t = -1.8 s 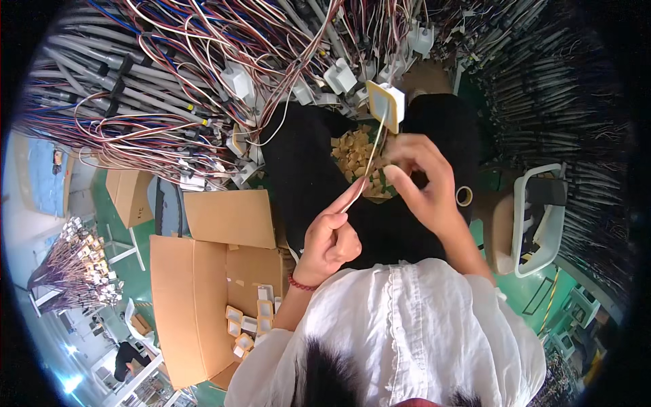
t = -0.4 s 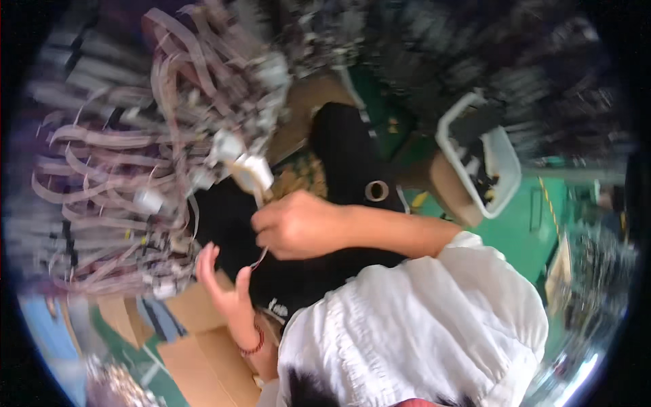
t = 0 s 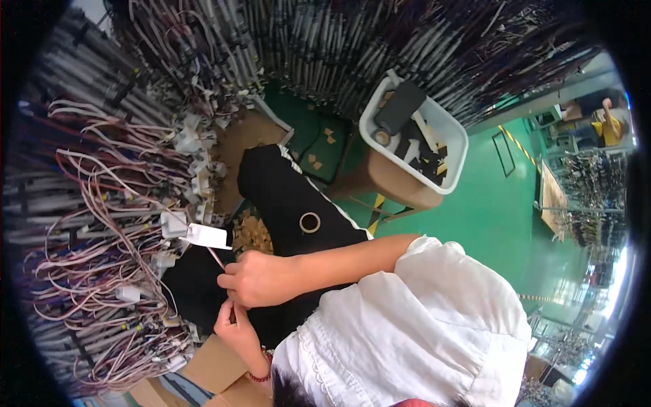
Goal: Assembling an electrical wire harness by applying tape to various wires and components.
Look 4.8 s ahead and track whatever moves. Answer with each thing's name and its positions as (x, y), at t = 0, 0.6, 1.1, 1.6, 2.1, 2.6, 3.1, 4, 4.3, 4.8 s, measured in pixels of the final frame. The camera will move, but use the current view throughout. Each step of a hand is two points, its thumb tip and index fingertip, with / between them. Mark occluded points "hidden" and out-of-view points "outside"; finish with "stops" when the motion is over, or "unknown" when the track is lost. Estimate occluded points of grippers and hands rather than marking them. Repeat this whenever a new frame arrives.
white plastic housing with yellow rim: (206, 237) (196, 234) (197, 230) (211, 226) (203, 244) (209, 237) (208, 239) (191, 241) stops
red and white wire lead: (218, 260) (215, 270) (217, 264) (236, 264) (225, 277) (233, 273) (232, 273) (220, 273) stops
dark foam pad: hidden hidden hidden (261, 247) (247, 300) (252, 300) (250, 300) (242, 280) (244, 279) (250, 273)
left hand: (239, 298)/(241, 299) (236, 292)/(243, 287) (235, 286)/(242, 280) (250, 286)/(249, 267) (240, 306)/(240, 296) (243, 303)/(245, 295) (242, 304)/(243, 296) (237, 294)/(241, 283) stops
right hand: (248, 301)/(249, 289) (413, 125)/(410, 122) (429, 158)/(429, 152) (273, 255)/(266, 246) (252, 294)/(246, 292) (256, 296)/(256, 296) (253, 293)/(254, 293) (256, 251)/(254, 249) (251, 257)/(247, 249) (250, 258)/(252, 259)

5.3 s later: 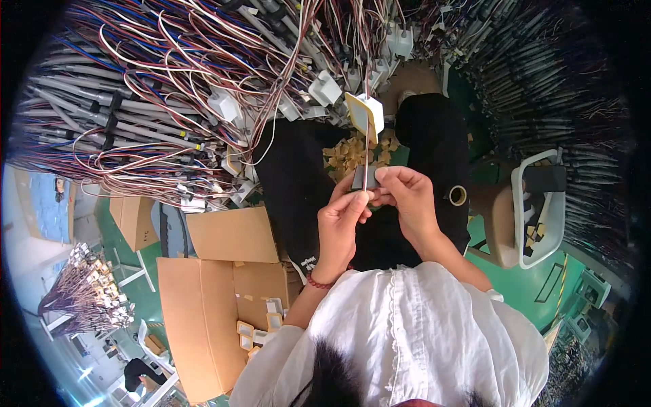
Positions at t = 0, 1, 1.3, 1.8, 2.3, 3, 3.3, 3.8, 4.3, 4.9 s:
white plastic housing with yellow rim: (364, 116) (374, 127) (368, 128) (370, 142) (356, 190) (358, 237) (358, 228) (376, 227) (366, 249) (380, 212)
red and white wire lead: (366, 161) (378, 166) (377, 168) (376, 170) (356, 150) (386, 172) (400, 168) (402, 168) (426, 190) (405, 162)
dark foam pad: (365, 178) (375, 191) (377, 194) (384, 193) (362, 209) (363, 216) (369, 216) (381, 215) (382, 208) (383, 198)
left hand: (364, 197)/(372, 194) (375, 206)/(380, 208) (380, 207)/(378, 204) (363, 130)/(373, 100) (358, 192)/(354, 168) (366, 234)/(330, 167) (363, 219)/(359, 161) (382, 230)/(334, 167) (360, 236)/(400, 201) (380, 227)/(352, 166)
right hand: (382, 174)/(375, 175) (388, 187)/(368, 186) (380, 190)/(373, 188) (393, 190)/(381, 190) (388, 209)/(382, 197) (366, 212)/(358, 206) (371, 207)/(369, 202) (393, 202)/(375, 204) (369, 233)/(367, 221) (453, 213)/(453, 176)

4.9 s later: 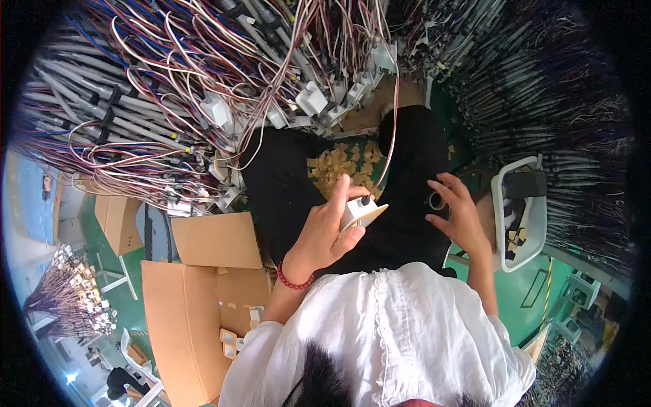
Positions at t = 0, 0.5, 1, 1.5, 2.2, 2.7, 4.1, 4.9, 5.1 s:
white plastic housing with yellow rim: (362, 214) (366, 215) (365, 209) (355, 225) (359, 243) (354, 234) (346, 233) (344, 227) (341, 219)
red and white wire lead: (387, 166) (370, 162) (368, 156) (380, 172) (403, 189) (404, 180) (394, 182) (394, 174) (380, 172)
roll of grey tape: (436, 201) (426, 199) (396, 213) (410, 191) (390, 231) (376, 215) (372, 207) (382, 237) (371, 217)
left hand: (362, 228)/(336, 170) (349, 194)/(360, 182) (382, 215)/(381, 202) (362, 233)/(353, 167) (367, 245)/(361, 147) (361, 234)/(364, 213) (344, 221)/(329, 222) (330, 221)/(322, 228) (330, 220)/(325, 229)
right hand: (433, 218)/(433, 182) (426, 213)/(427, 184) (392, 229)/(393, 195) (411, 214)/(401, 191) (390, 253)/(367, 231) (383, 234)/(366, 192) (381, 234)/(363, 194) (386, 233)/(370, 229) (381, 193)/(359, 216)

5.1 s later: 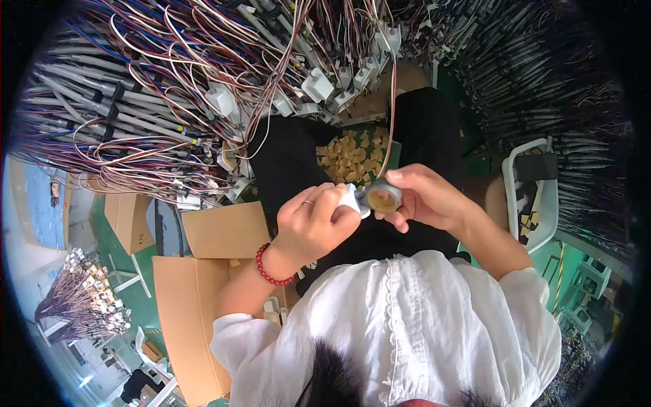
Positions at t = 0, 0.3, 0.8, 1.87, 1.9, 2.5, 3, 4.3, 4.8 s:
white plastic housing with yellow rim: (351, 201) (358, 209) (348, 224) (351, 229) (352, 229) (354, 223) (347, 235) (334, 148) (379, 151)
red and white wire lead: (389, 153) (397, 160) (389, 161) (387, 156) (386, 154) (376, 151) (389, 157) (344, 87) (364, 98)
roll of grey tape: (382, 197) (369, 184) (392, 216) (368, 191) (362, 186) (364, 181) (388, 195) hidden (450, 161)
left hand: (340, 203)/(335, 213) (348, 213)/(345, 214) (350, 213)/(335, 216) (358, 217)/(346, 214) (360, 217)/(346, 211) (340, 215)/(356, 203) (357, 226)/(360, 212) (328, 146)/(327, 121) (365, 145)/(366, 117)
right hand: (392, 173)/(370, 198) (412, 201)/(400, 204) (391, 223)/(380, 209) (406, 171)/(393, 181) (398, 185)/(381, 178) (407, 173)/(389, 185) (385, 213)/(369, 199) (440, 167)/(435, 158) (403, 179)/(393, 186)

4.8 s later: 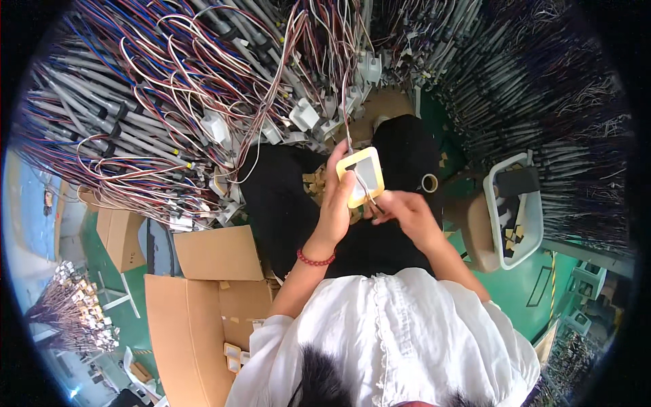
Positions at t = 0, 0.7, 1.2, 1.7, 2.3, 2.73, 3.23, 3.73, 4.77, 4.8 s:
white plastic housing with yellow rim: (360, 176) (354, 178) (312, 154) (265, 130) hidden hidden hidden hidden hidden hidden
red and white wire lead: hidden hidden hidden (281, 138) (271, 170) (363, 174) (335, 204) (329, 184) (373, 203) (373, 204)
white plastic housing with yellow rim: hidden hidden hidden hidden hidden hidden (231, 335) (264, 323) (325, 261) (325, 262)
left hand: (347, 170)/(348, 145) (336, 169)/(358, 160) (279, 118)/(261, 103) (284, 146)/(260, 117) (259, 222)/(271, 225) (334, 233)/(343, 238) (312, 244)/(326, 250) (268, 321)/(256, 322) (322, 288)/(340, 241) (324, 287)/(341, 242)
right hand: (383, 201)/(375, 208) (359, 210)/(362, 214) (318, 165)/(316, 170) (290, 120)/(289, 123) (269, 186)/(263, 178) (342, 207)/(334, 203) (316, 241)/(314, 239) (327, 212)/(325, 216) (340, 241)/(338, 239) (340, 243)/(337, 240)

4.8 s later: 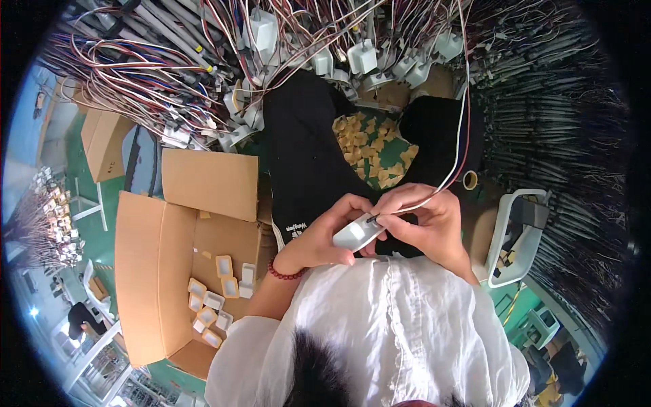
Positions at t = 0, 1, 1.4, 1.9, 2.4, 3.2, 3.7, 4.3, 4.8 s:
red and white wire lead: (439, 189) (423, 168) (414, 158) (420, 149) (366, 162) (374, 158) (381, 158) (395, 168) (395, 166)
white plastic housing with yellow rim: (357, 234) (362, 224) (374, 196) (372, 184) (409, 136) (395, 120) (400, 120) (407, 124) (415, 129)
left hand: (352, 265)/(373, 212) (357, 218)/(375, 202) (370, 190)/(359, 169) (368, 182)/(362, 177) (355, 186)/(353, 186) (373, 173)/(378, 173) (378, 177)/(378, 177) (345, 166)/(386, 151) (326, 170)/(392, 156)
right hand: (387, 219)/(385, 215) (389, 189)/(371, 193) (385, 171)/(366, 177) (381, 169)/(376, 169) (406, 143)/(425, 126) (389, 197)/(378, 200) (406, 184)/(394, 184) (393, 172)/(386, 178) (384, 176)/(380, 178)

